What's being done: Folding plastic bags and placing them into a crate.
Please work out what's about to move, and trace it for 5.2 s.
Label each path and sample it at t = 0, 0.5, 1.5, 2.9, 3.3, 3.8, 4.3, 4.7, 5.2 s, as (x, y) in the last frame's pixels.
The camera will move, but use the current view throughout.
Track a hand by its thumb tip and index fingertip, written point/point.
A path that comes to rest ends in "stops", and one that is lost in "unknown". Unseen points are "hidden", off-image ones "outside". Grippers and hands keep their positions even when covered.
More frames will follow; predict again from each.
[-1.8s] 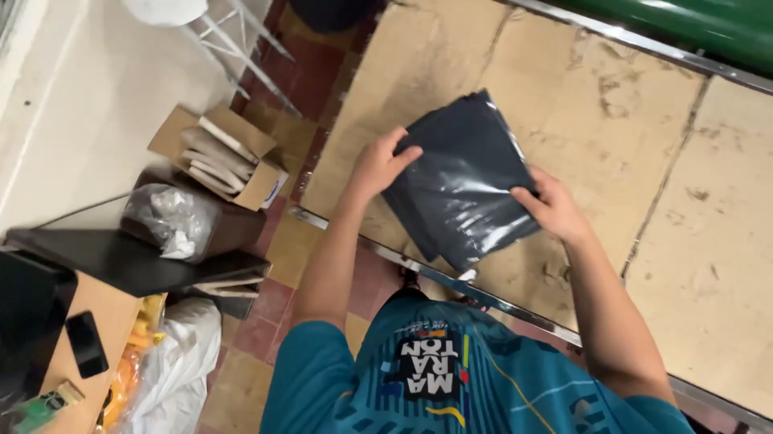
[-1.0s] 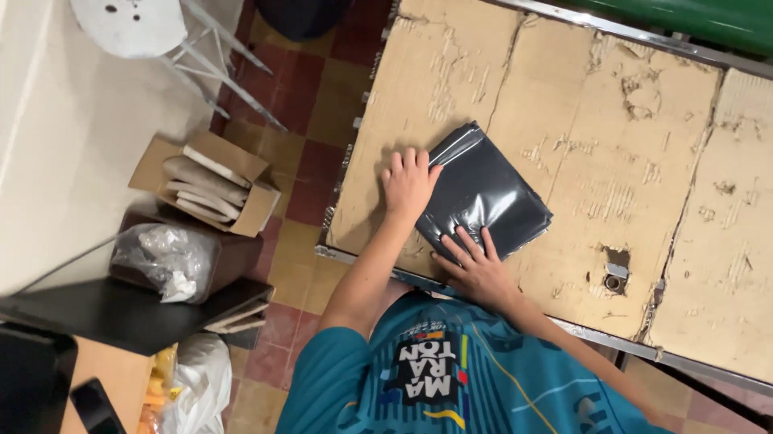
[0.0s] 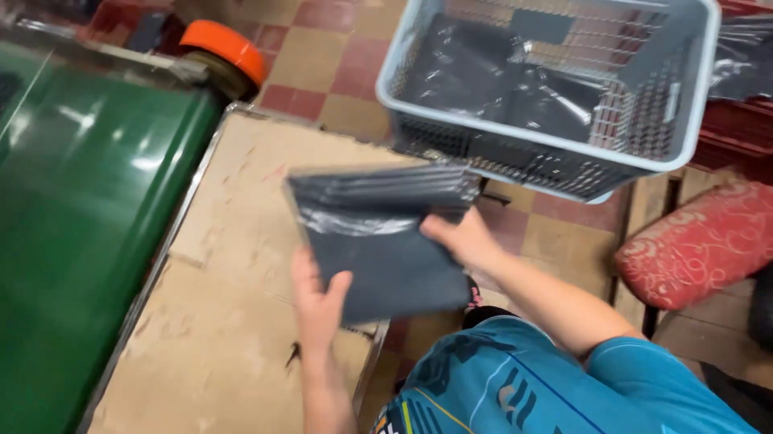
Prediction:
folded black plastic bag stack: (380, 245) (571, 90) (547, 104) hidden hidden hidden hidden hidden hidden
black plastic bag: hidden hidden hidden outside outside outside outside (39, 341) outside
black plastic bag: hidden hidden hidden outside outside outside outside (123, 161) (253, 197)
left hand: (342, 273)/(305, 248) (458, 206)/(463, 208) (419, 249)/(416, 250) outside (235, 432)/outside (137, 388)/(146, 386) (81, 402)/(105, 392) (74, 431)/(106, 403) outside
right hand: (421, 222)/(427, 192) (594, 81)/(585, 92) (560, 75)/(601, 54) (305, 317)/(298, 279) (265, 299)/(269, 279) (201, 229)/(210, 236) (176, 201)/(185, 213) (163, 195)/(186, 200) (349, 261)/(354, 255)

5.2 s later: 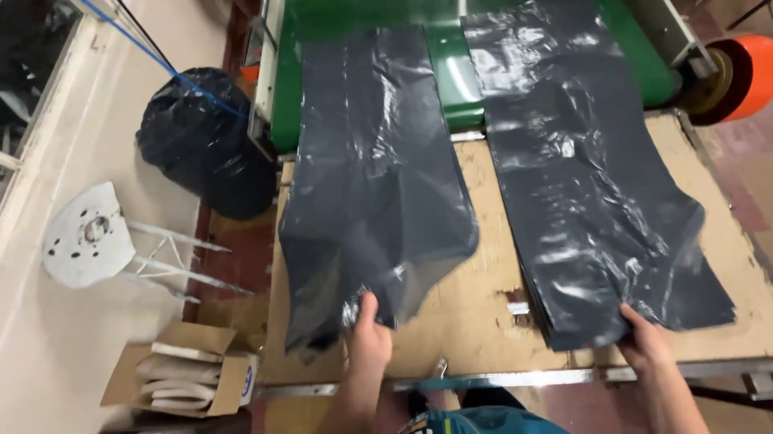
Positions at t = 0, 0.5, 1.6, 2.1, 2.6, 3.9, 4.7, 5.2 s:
black plastic bag: (372, 187) (389, 333) (390, 241) (394, 246) (399, 260) (382, 312) (369, 313) (377, 318)
black plastic bag: (586, 175) (599, 210) (599, 210) (599, 210) (599, 210) (599, 210) (579, 219) (526, 214)
left hand: (377, 309)/(370, 291) (395, 372)/(396, 361) (311, 337)/(312, 348) (402, 265)/(388, 243) (326, 220)/(362, 225) (365, 396)/(358, 391) (332, 308)/(316, 289) (571, 358)/(573, 306)
right hand: (621, 305)/(620, 304) outside/(485, 421) (480, 289)/(486, 289) (450, 188)/(455, 167) (424, 187)/(425, 180) (372, 391)/(363, 365) (569, 319)/(560, 316) (673, 253)/(699, 234)

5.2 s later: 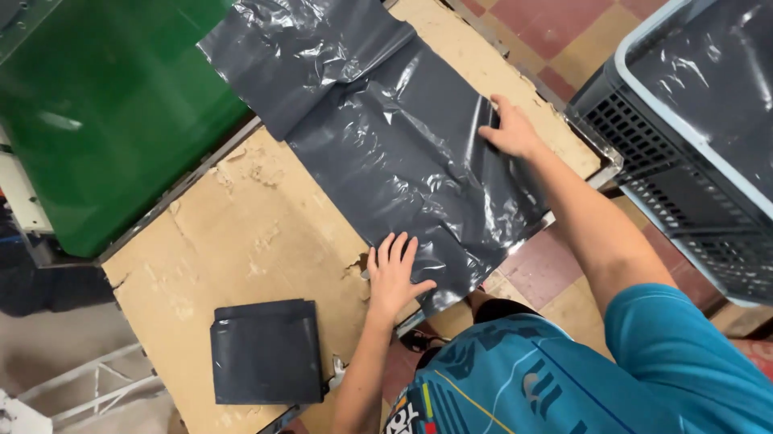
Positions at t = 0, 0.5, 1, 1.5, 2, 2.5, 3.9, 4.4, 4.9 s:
black plastic bag: (386, 139) (384, 138) (435, 193) (410, 184) (400, 187) (426, 206) (417, 212) (437, 197) (479, 184)
left hand: (435, 285)/(414, 240) (418, 255)/(413, 253) (351, 306)/(355, 289) (308, 191)/(294, 198) (408, 179)/(396, 166) (299, 197)/(339, 177) (435, 307)/(424, 305) (376, 223)/(369, 233) (398, 240)/(380, 249)
right hand: (477, 132)/(493, 97) (505, 132)/(490, 134) (550, 157)/(545, 159) (419, 93)/(425, 91) (402, 103)/(418, 82) (436, 153)/(440, 150) (435, 299)/(414, 278) (471, 218)/(473, 228) (468, 219)/(468, 214)

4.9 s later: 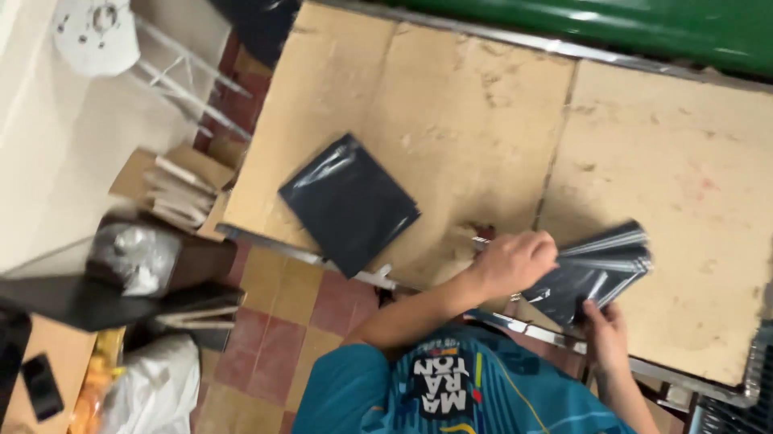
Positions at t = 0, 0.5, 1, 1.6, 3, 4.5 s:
black plastic bag: (350, 205) (358, 200) (363, 192) (357, 192) (519, 267) outside
black plastic bag: (586, 275) (480, 248) (442, 243) (321, 179) (592, 335) outside
left hand: (559, 264)/(543, 255) (319, 164)/(300, 144) (330, 152)/(311, 146) (301, 163)/(297, 154) (524, 266)/(545, 264) outside
right hand: (587, 300)/(590, 297) (531, 250)/(539, 244) (488, 261)/(515, 256) (376, 188)/(388, 191) (553, 307)/(581, 281) outside

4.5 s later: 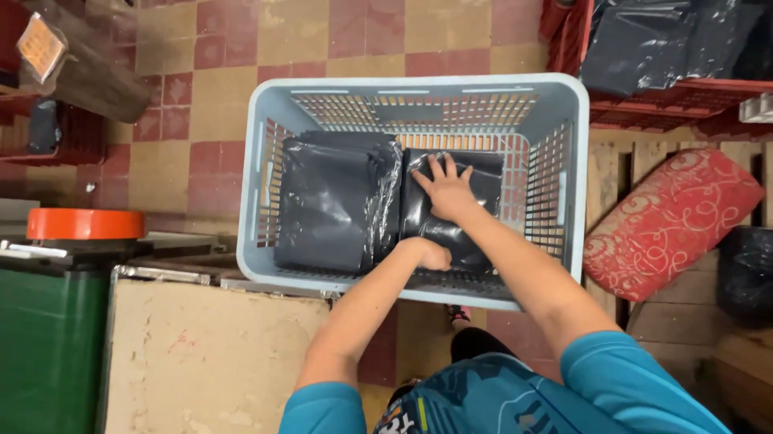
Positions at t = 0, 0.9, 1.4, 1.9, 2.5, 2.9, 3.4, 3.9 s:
black plastic bag: (453, 211) (416, 303) hidden hidden hidden hidden hidden hidden
left hand: (449, 268)/(445, 263) outside outside outside outside outside outside outside
right hand: (436, 211)/(416, 175) (273, 414)/(270, 403) outside outside outside outside/(258, 425) (131, 427)/(138, 421) (128, 390)/(135, 390)

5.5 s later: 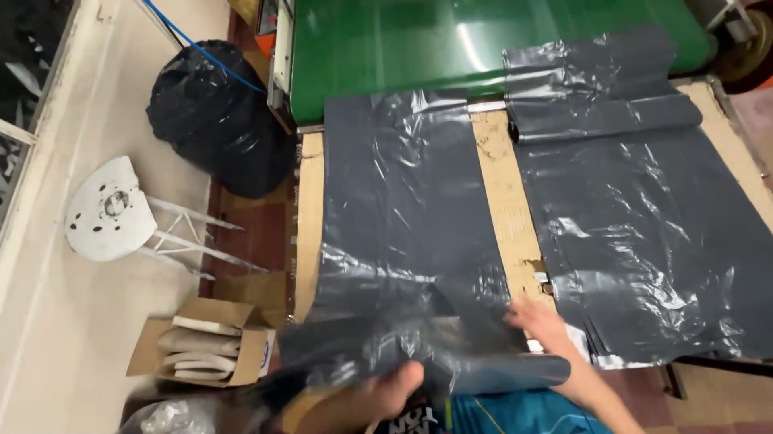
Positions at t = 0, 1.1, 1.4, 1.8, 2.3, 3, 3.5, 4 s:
black plastic bag: (411, 247) (414, 179) (418, 173) (419, 201) (409, 229) (404, 253) (419, 254) (435, 266)
left hand: (419, 348)/(414, 370) (342, 295)/(338, 304) (393, 260)/(382, 246) (423, 210)/(418, 201) (314, 224)/(342, 222) (414, 245)/(403, 220) (367, 322)/(363, 312) (369, 263)/(373, 265)
right hand: (520, 359)/(518, 324) (504, 263)/(512, 263) (492, 190)/(500, 171) (445, 152)/(445, 128) (485, 253)/(485, 252) (397, 243)/(403, 217) (414, 316)/(410, 278) (460, 306)/(453, 300)

